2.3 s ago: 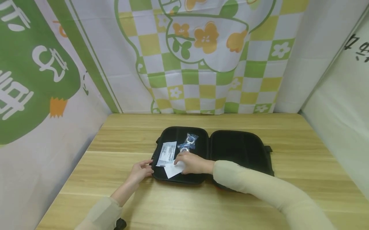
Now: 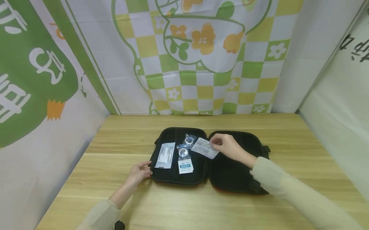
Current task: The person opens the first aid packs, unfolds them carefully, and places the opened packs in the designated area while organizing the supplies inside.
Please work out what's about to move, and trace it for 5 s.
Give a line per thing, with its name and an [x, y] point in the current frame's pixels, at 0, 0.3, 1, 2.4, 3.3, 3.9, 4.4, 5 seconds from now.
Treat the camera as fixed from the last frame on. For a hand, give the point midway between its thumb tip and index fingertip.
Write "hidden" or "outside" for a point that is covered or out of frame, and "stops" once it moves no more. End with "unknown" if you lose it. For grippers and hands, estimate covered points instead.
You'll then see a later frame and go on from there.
small white printed packet: [205, 148] [213, 147] [234, 141] [255, 144] [252, 145] [247, 146] [240, 147] [235, 146]
right hand: [213, 144] [222, 143] [242, 138] [262, 143] [258, 147] [256, 147] [249, 149] [245, 147]

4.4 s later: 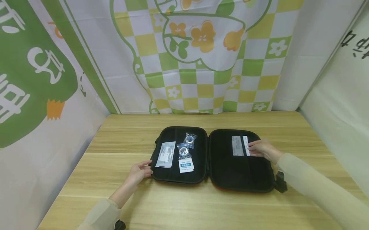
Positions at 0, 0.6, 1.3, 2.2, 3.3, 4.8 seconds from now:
small white printed packet: [241, 146] [235, 145] stops
right hand: [250, 148] [246, 145] [245, 145] [237, 137] [195, 143] [172, 162]

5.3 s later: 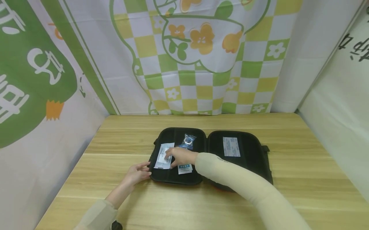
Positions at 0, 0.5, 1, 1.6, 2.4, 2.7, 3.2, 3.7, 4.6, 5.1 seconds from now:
teal and white dressing packet: [164, 156] [165, 155] [164, 154] [163, 153] [163, 145] [168, 142] [178, 138] [196, 138] [232, 149] [250, 155]
right hand: [171, 163] [169, 160] [169, 159] [167, 158] [170, 141] [175, 137] [185, 133] [201, 133] [237, 142] [255, 147]

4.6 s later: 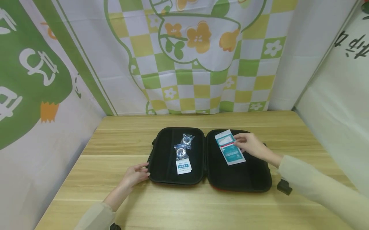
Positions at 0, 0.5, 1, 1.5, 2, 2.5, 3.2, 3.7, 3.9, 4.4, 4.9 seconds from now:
teal and white dressing packet: [230, 148] [248, 153] [254, 160] [259, 167] [260, 167] [252, 169] [240, 171] [237, 173] stops
right hand: [235, 141] [253, 146] unknown

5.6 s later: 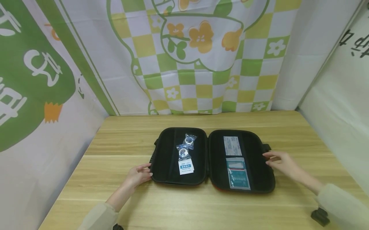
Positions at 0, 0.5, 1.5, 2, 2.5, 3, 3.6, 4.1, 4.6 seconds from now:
left hand: [155, 169] [155, 168] [152, 154] [165, 146] [179, 141] [185, 145] stops
right hand: [266, 158] [270, 160] [270, 164] stops

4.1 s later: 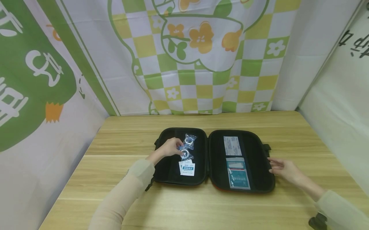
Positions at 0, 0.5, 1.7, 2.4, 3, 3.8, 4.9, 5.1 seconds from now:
tape roll in clear wrapper: [185, 154] [184, 152] [166, 134] [167, 137] [170, 137] [172, 138] [179, 139] [181, 139]
left hand: [186, 150] [184, 147] [165, 131] [166, 134] [167, 136] [168, 136] [175, 136] [176, 137]

